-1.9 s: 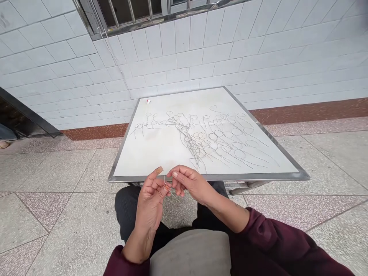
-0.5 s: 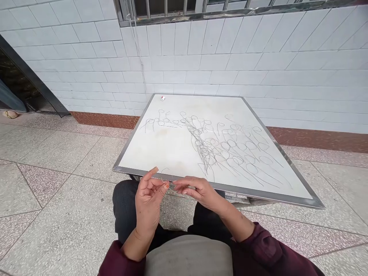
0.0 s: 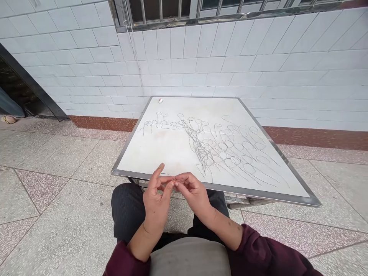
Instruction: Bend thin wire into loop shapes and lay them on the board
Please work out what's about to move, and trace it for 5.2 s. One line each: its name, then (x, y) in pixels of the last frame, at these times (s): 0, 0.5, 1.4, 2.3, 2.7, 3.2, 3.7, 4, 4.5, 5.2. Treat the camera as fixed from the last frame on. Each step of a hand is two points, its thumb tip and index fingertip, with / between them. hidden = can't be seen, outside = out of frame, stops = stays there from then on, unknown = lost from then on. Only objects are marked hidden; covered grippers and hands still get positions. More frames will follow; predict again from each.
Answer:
thin metal wire piece: (174, 181) (177, 176) (177, 177) (177, 177) (175, 181) (172, 184) (173, 185) (172, 186) (163, 189) (176, 196)
left hand: (173, 181)/(162, 165) (177, 183)/(177, 164) (177, 183)/(178, 167) (175, 180)/(169, 169) (173, 181)/(165, 167) (172, 182)/(164, 168) (173, 183)/(164, 170) (171, 183)/(162, 170) (165, 185)/(156, 168) (171, 194)/(164, 174)
right hand: (175, 183)/(175, 181) (180, 175)/(179, 178) (178, 178)/(177, 181) (176, 180)/(174, 184) (175, 181)/(172, 185) (171, 186)/(168, 189) (173, 186)/(171, 190) (171, 189)/(166, 189) (170, 201)/(160, 194) (188, 182)/(187, 184)

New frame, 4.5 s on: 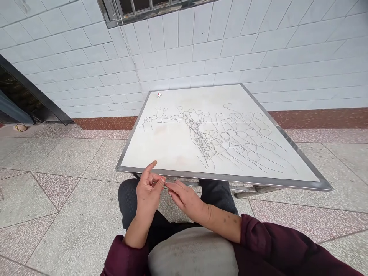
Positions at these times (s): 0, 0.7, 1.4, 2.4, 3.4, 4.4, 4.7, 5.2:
thin metal wire piece: (164, 182) (177, 188) (177, 196) (179, 198) (176, 189) (179, 192) (181, 190) (177, 186)
left hand: (165, 177)/(156, 163) (172, 186)/(164, 167) (179, 201)/(173, 173) (182, 199)/(177, 179) (172, 188)/(168, 176) (179, 192)/(176, 177) (182, 193)/(180, 177) (165, 176)/(172, 173)
right hand: (172, 192)/(162, 187) (188, 173)/(188, 176) (185, 192)/(175, 195) (184, 196)/(179, 199) (182, 189)/(173, 189) (181, 186)/(180, 191) (182, 184)/(180, 189) (183, 184)/(180, 184)

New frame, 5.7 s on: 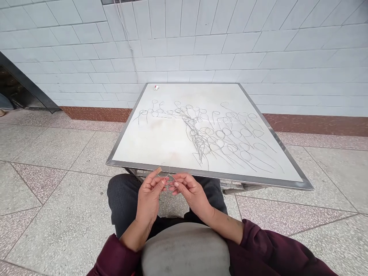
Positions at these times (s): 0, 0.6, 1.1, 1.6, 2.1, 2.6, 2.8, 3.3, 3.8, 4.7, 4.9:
thin metal wire piece: (170, 179) (171, 186) (173, 185) (177, 186) (175, 184) (174, 183) (173, 183) (174, 185) (175, 185) (178, 187) (179, 188)
left hand: (165, 180)/(160, 169) (166, 190)/(162, 169) (169, 189)/(165, 170) (178, 189)/(170, 171) (176, 185)/(171, 170) (174, 185)/(172, 174) (175, 186)/(172, 174) (177, 189)/(175, 174) (177, 187)/(174, 175) (178, 189)/(173, 171) (180, 191)/(174, 172)
right hand: (175, 183)/(174, 178) (172, 184)/(167, 183) (173, 179)/(171, 180) (175, 178)/(173, 180) (176, 177)/(174, 179) (175, 180)/(173, 182) (177, 180)/(174, 182) (176, 182)/(174, 185) (176, 181)/(174, 186) (179, 177)/(174, 187) (178, 175)/(176, 188)

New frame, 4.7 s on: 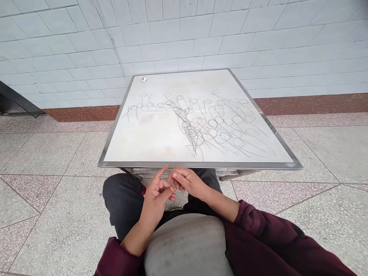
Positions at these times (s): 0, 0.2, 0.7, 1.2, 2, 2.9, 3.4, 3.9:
thin metal wire piece: (173, 182) (173, 184) (174, 184) (178, 184) (170, 180) (169, 178) (169, 177) (166, 174)
left hand: (172, 185)/(166, 167) (175, 187)/(168, 168) (172, 184)/(164, 167) (177, 187)/(169, 170) (169, 184)/(161, 167) (164, 181)/(160, 167) (161, 183)/(158, 170) (159, 184)/(152, 168)
right hand: (172, 173)/(169, 183) (172, 171)/(170, 184) (176, 178)/(167, 182) (183, 164)/(171, 183) (171, 174)/(166, 176) (173, 169)/(168, 172) (175, 166)/(169, 169) (173, 162)/(167, 164)

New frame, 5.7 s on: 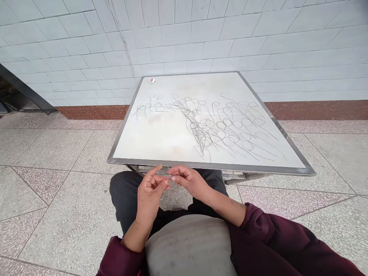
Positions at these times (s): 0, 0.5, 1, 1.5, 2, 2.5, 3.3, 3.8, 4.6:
thin metal wire piece: (170, 176) (169, 176) (171, 166) (171, 166) (170, 168) (171, 169) (167, 175) stops
left hand: (168, 180)/(161, 167) (169, 179)/(162, 166) (172, 181)/(165, 167) (171, 180)/(166, 169) (171, 185)/(163, 168) (164, 181)/(159, 167) (162, 179)/(154, 163) stops
right hand: (171, 178)/(168, 175) (171, 177)/(171, 179) (174, 168)/(175, 171) (174, 169)/(175, 171) (173, 171)/(175, 173) (175, 171)/(176, 174) (172, 177)/(173, 179) (170, 180)/(173, 184) (170, 180)/(172, 183)

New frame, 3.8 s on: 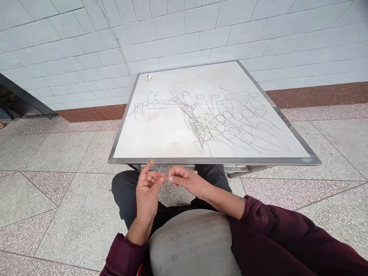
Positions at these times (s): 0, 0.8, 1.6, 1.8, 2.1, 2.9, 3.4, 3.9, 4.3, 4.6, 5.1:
thin metal wire piece: (165, 172) (166, 173) (166, 176) (166, 177) (164, 179) (167, 173) (164, 170) (159, 138) (149, 129) (143, 127) (144, 126)
left hand: (163, 177)/(152, 162) (164, 178)/(154, 163) (161, 176)/(157, 159) (161, 176)/(157, 160) (159, 173)/(157, 161) (166, 174)/(158, 161) (165, 173)/(157, 159) (145, 153)/(140, 145) (133, 170)/(127, 164) (136, 170)/(128, 164) (138, 169)/(130, 163)
right hand: (169, 178)/(172, 181) (168, 177)/(171, 180) (168, 184)/(171, 185) (168, 185)/(171, 185) (166, 185)/(170, 186) (167, 175)/(166, 175) (167, 165)/(169, 166) (160, 132)/(164, 133) (151, 122)/(151, 124) (144, 121)/(146, 122) (148, 124)/(146, 122)

